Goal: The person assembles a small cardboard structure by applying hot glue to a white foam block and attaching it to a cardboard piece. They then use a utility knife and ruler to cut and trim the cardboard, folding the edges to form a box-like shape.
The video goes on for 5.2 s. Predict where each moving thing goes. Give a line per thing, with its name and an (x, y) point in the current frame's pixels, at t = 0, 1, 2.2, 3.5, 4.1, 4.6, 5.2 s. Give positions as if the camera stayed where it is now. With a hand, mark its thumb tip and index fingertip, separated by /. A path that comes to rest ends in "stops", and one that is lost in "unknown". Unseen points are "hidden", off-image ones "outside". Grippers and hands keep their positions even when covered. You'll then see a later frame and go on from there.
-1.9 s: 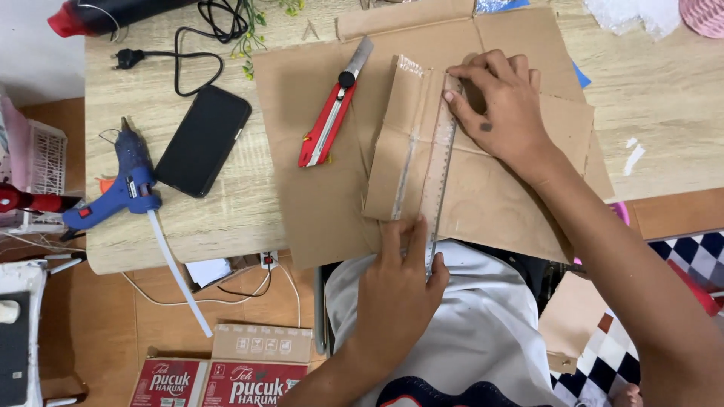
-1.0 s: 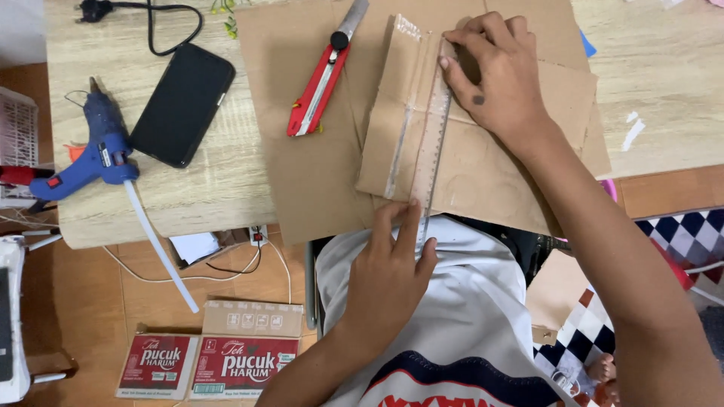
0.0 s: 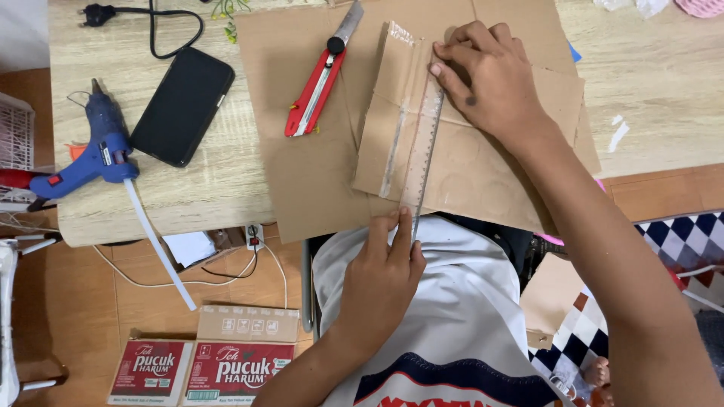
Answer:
red utility knife: (322, 75) (322, 75) (345, 60) (405, 215) (396, 209) (417, 91) (431, 175)
left hand: (412, 244)/(408, 211) (411, 249)/(412, 215) (345, 95)/(330, 73) (380, 267)/(395, 220) (386, 249)/(379, 204) (408, 119)/(415, 82) (407, 184)/(420, 212)
right hand: (436, 67)/(436, 51) (428, 135)/(435, 46) (416, 154)/(441, 52) (424, 153)/(438, 56) (425, 152)/(441, 52) (431, 149)/(440, 55) (425, 154)/(440, 54)

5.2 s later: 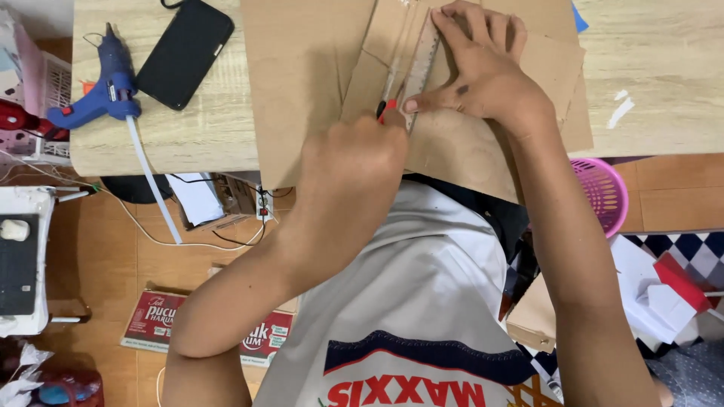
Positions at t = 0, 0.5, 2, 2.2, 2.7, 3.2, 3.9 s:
red utility knife: (387, 113) (340, 205) outside stops
clear plastic ruler: (412, 102) (404, 119) (492, 111) (518, 89) (588, 45) (582, 44) (582, 44)
small taped cardboard piece: (462, 102) (462, 102) (455, 126) (453, 126) (439, 114) (465, 135) (442, 207)
left hand: (372, 128)/(383, 156) (320, 233)/(328, 224) (403, 52)/(386, 16) (397, 56)/(394, 37) (342, 72)/(336, 36) (382, 101)/(383, 59) (419, 146)/(448, 158)
right hand: (403, 110)/(430, 12) (404, 110)/(432, 14) (469, 84)/(463, 31) (496, 62)/(479, 16) (572, 16)/outside (475, 59)/outside (473, 170)/(465, 118)

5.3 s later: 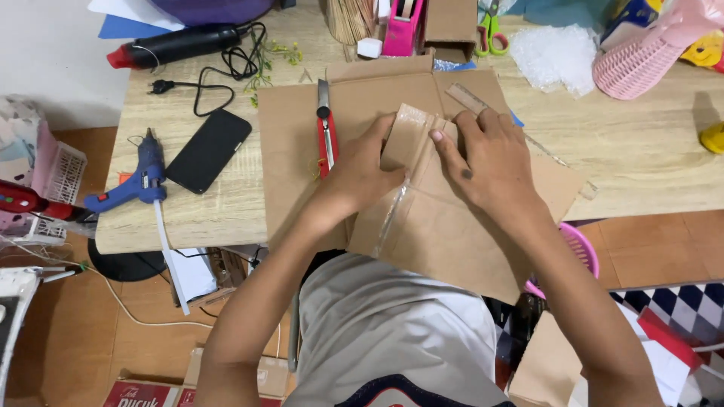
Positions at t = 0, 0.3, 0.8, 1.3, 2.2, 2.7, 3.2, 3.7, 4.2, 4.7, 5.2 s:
red utility knife: (326, 133) (328, 94) (319, 108) (386, 97) (403, 92) (408, 80) (396, 106) (381, 127) (376, 119) (409, 77) (408, 86)
small taped cardboard piece: (458, 209) (438, 191) (440, 160) (439, 142) (440, 146) (440, 141) (439, 144) (436, 146) (438, 148) stops
left hand: (412, 173)/(404, 115) (383, 135)/(373, 104) (313, 132)/(311, 113) (380, 138)/(387, 115) (405, 149)/(411, 120) (404, 142)/(413, 117) (395, 168)/(403, 136) (378, 188)/(388, 151) (368, 182)/(383, 149) (407, 152)/(413, 117) (406, 158)/(407, 127)
right hand: (439, 137)/(457, 129) (410, 157)/(424, 120) (412, 137)/(397, 118) (407, 136)/(410, 119) (407, 142)/(436, 115) (413, 129)/(427, 106) (405, 133)/(427, 106) stops

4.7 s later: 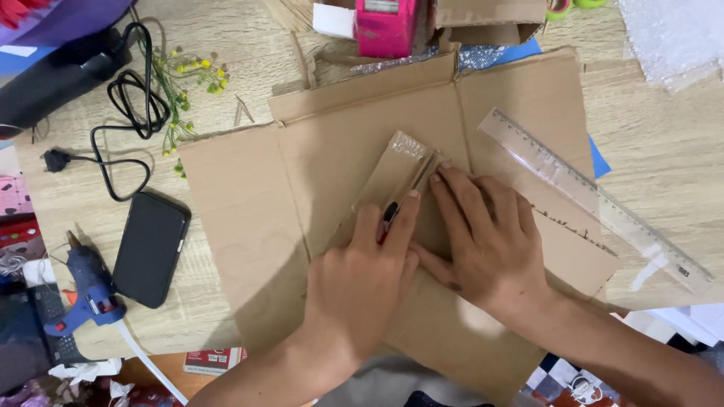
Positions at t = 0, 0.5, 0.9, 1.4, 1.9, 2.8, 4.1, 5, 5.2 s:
red utility knife: (386, 226) (386, 236) (302, 232) (239, 268) stops
small taped cardboard piece: (455, 271) (457, 272) (464, 271) (446, 311) (453, 329) (438, 286) outside outside outside
left hand: (406, 248)/(412, 196) (403, 258)/(405, 209) (303, 239)/(295, 189) (394, 237)/(410, 229) (396, 280)/(422, 260) (346, 303)/(369, 267) outside outside outside
right hand: (403, 237)/(439, 178) (397, 240)/(436, 182) (402, 236)/(447, 160) (426, 226)/(421, 193) (431, 260)/(421, 253) (383, 343)/(413, 270) outside outside outside

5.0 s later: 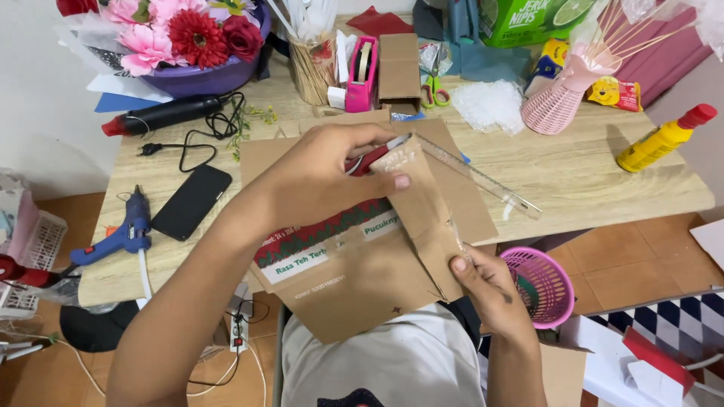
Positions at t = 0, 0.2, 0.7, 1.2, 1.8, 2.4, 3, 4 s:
small taped cardboard piece: (362, 243) (364, 239) (358, 255) (359, 264) (364, 262) (367, 256) (366, 261) (449, 248)
left hand: (408, 179)/(419, 137) (392, 184)/(389, 179) (385, 204)/(376, 198) (395, 210)/(372, 213) (407, 201)/(396, 205) (412, 197)/(401, 195) (392, 193)/(380, 197) (408, 256)/(404, 257)
right hand: (457, 261)/(466, 283) (433, 261)/(433, 222) (424, 256)/(419, 266) (425, 250)/(425, 259) (441, 236)/(434, 231) (449, 223)/(446, 236) (448, 256)/(474, 281) (446, 246)/(453, 229)

